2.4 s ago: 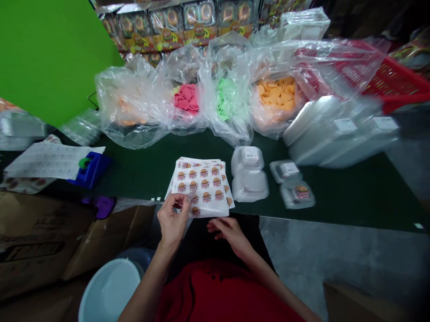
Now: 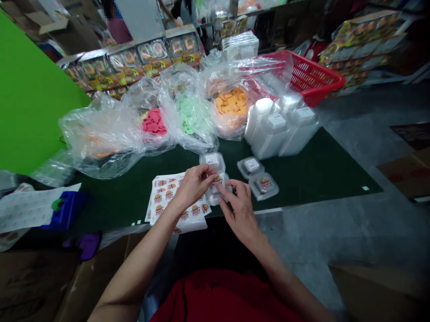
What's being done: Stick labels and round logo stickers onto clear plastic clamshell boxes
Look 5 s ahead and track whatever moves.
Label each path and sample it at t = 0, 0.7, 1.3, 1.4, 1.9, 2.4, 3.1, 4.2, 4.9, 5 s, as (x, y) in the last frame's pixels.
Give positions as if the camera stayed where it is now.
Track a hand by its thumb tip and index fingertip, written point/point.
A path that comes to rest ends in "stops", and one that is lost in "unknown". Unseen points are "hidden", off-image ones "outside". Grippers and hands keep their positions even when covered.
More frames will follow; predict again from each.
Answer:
clear plastic clamshell box: (216, 175) (217, 176) (263, 173) (262, 176) (255, 176) stops
round burger logo sticker: (218, 181) (221, 181) (268, 187) stops
round burger logo sticker: hidden hidden hidden hidden hidden hidden (175, 222) (177, 231) (216, 182) (216, 182)
left hand: (217, 176)/(215, 181) (195, 188)/(188, 179) (184, 192)/(182, 187) (183, 193)/(182, 190) (181, 196)/(181, 194) (171, 217)/(175, 207) (173, 233)/(177, 233) (168, 226)/(172, 220) (214, 176)/(214, 178) (218, 175)/(217, 175)
right hand: (223, 197)/(215, 185) (211, 191)/(224, 164) (253, 187)/(264, 168) (258, 188)/(265, 170) (256, 188)/(257, 174) (185, 249)/(187, 238) (174, 233)/(175, 238) (180, 233)/(175, 234) (221, 220)/(215, 214) (223, 220)/(218, 213)

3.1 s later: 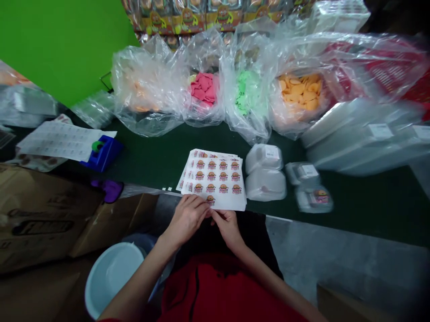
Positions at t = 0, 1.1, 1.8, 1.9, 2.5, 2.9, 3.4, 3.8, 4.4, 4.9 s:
clear plastic clamshell box: (266, 170) (266, 170) (266, 170) (266, 170) (266, 170) (266, 170) (266, 170) (266, 168) (332, 177) (313, 183)
round burger logo sticker: (210, 200) (221, 212) (287, 177) (283, 176) (277, 176) (273, 176) (276, 180) (273, 178) (344, 197) (323, 194)
left hand: (208, 211)/(210, 211) (215, 205)/(217, 199) (297, 171)/(288, 172) (299, 171)/(290, 169) (292, 172)/(287, 159) (280, 171)/(282, 162) (281, 173)/(272, 151) (251, 175)/(252, 168) (243, 178)/(241, 173) (211, 177)/(211, 173)
right hand: (208, 210)/(206, 215) (224, 215)/(216, 213) (273, 218)/(264, 208) (276, 218)/(267, 208) (283, 216)/(273, 207) (283, 214)/(273, 206) (295, 188)/(289, 172) (264, 182)/(288, 159) (335, 193)/(353, 178) (319, 196)/(328, 182)

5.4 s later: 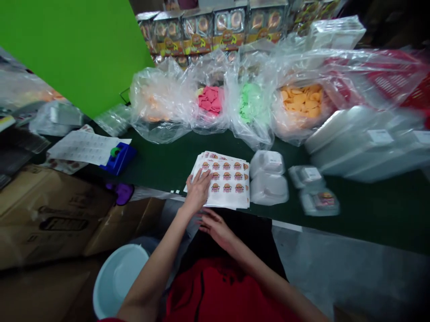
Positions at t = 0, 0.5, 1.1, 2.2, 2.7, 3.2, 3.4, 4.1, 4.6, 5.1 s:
clear plastic clamshell box: (269, 175) (269, 175) (269, 175) (269, 175) (269, 175) (269, 175) (269, 175) (269, 175) (276, 173) (330, 183)
round burger logo sticker: hidden (203, 200) (204, 201) (217, 212) (267, 182) (281, 178) (279, 178) (278, 182) (285, 181) (333, 195)
left hand: (207, 184)/(215, 175) (195, 202)/(206, 195) (204, 206)/(207, 207) (212, 205)/(216, 201) (266, 178)/(262, 182) (289, 171)/(280, 167) (288, 172)/(278, 166) (264, 168)/(261, 157) (247, 180)/(245, 175) (237, 175)/(233, 170)
right hand: (203, 218)/(202, 211) (204, 209)/(204, 209) (203, 205)/(201, 207) (219, 213)/(213, 207) (270, 217)/(260, 204) (301, 212)/(290, 204) (310, 205)/(299, 198) (280, 189)/(283, 175) (271, 186)/(293, 166) (329, 196)/(346, 179)

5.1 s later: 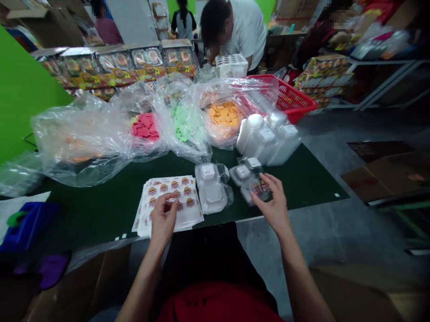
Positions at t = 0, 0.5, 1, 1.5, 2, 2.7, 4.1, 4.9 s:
sheet of round burger logo stickers: (172, 205) (172, 205) (172, 205) (172, 205) (174, 207) (168, 220) (163, 213) (164, 209)
clear plastic clamshell box: (256, 179) (248, 183) stops
clear plastic clamshell box: (224, 184) (233, 192) (235, 189) (210, 183) stops
round burger logo sticker: hidden hidden hidden hidden (181, 210) (180, 221) (178, 214) (211, 193)
left hand: (180, 199)/(177, 195) (180, 201)/(179, 196) (199, 205)/(202, 204) (188, 204)/(191, 203) (155, 210)/(161, 204) (152, 238)/(162, 232) (176, 229)/(180, 224) (204, 188)/(203, 191)
right hand: (253, 192)/(259, 175) (252, 190)/(255, 178) (248, 196)/(241, 186) (205, 199)/(196, 198) (209, 226)/(202, 223) (192, 236)/(194, 237) (177, 223)/(180, 224) (226, 213)/(223, 205)

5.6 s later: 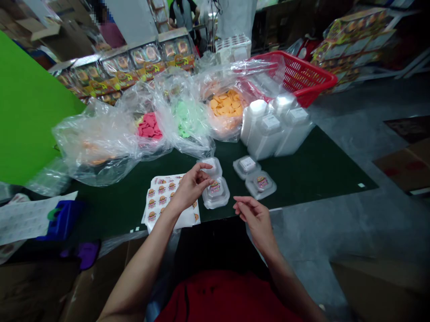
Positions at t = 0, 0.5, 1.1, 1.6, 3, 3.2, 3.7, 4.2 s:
sheet of round burger logo stickers: (170, 204) (170, 204) (170, 204) (170, 204) (172, 215) (171, 216) (171, 215) (165, 216)
clear plastic clamshell box: (213, 180) (213, 180) (213, 179) (239, 166) (254, 178) stops
round burger logo sticker: (214, 187) (213, 186) (217, 188) (246, 181) (262, 183) stops
round burger logo sticker: hidden hidden hidden hidden (179, 221) (179, 224) (178, 221) (158, 213)
left hand: (215, 180)/(213, 170) (213, 181)/(214, 171) (184, 195)/(180, 189) (185, 197)/(184, 194) (176, 228)/(181, 226) (178, 232)/(183, 229) (174, 224)/(176, 228) (156, 215)/(159, 215)
right hand: (238, 202)/(234, 200) (221, 199)/(212, 188) (203, 198)/(214, 173) (234, 190)/(246, 166) (180, 231)/(187, 219) (180, 235)/(184, 219) (184, 237)/(184, 237) (178, 243)/(184, 257)

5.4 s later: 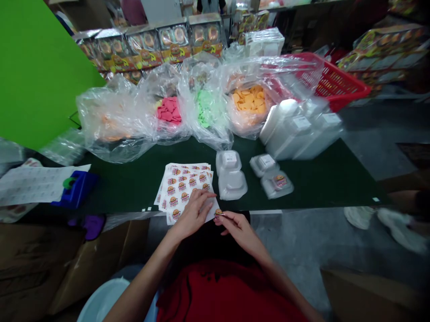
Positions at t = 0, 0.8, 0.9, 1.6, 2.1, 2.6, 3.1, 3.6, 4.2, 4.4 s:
clear plastic clamshell box: (231, 173) (231, 173) (231, 173) (231, 173) (231, 173) (230, 172) (248, 165) (286, 166) (271, 175) (272, 173)
round burger logo sticker: (218, 214) (220, 217) (225, 208) (238, 176) (237, 177) (234, 178) (256, 175) (285, 179) (280, 182) (282, 179)
left hand: (211, 204)/(217, 197) (222, 208)/(221, 213) (224, 202)/(225, 207) (243, 170)/(235, 174) (239, 171)/(234, 175) (216, 170)/(208, 162) (200, 183)/(195, 179) (200, 184)/(197, 182) (200, 184)/(196, 183) (192, 186)/(192, 185)
right hand: (218, 217)/(212, 218) (225, 216)/(215, 215) (230, 214)/(220, 204) (256, 209)/(246, 204) (243, 191)/(236, 178) (220, 188)/(238, 162) (245, 182)/(255, 161) (303, 182)/(302, 166) (274, 188)/(278, 171) (275, 192)/(283, 175)

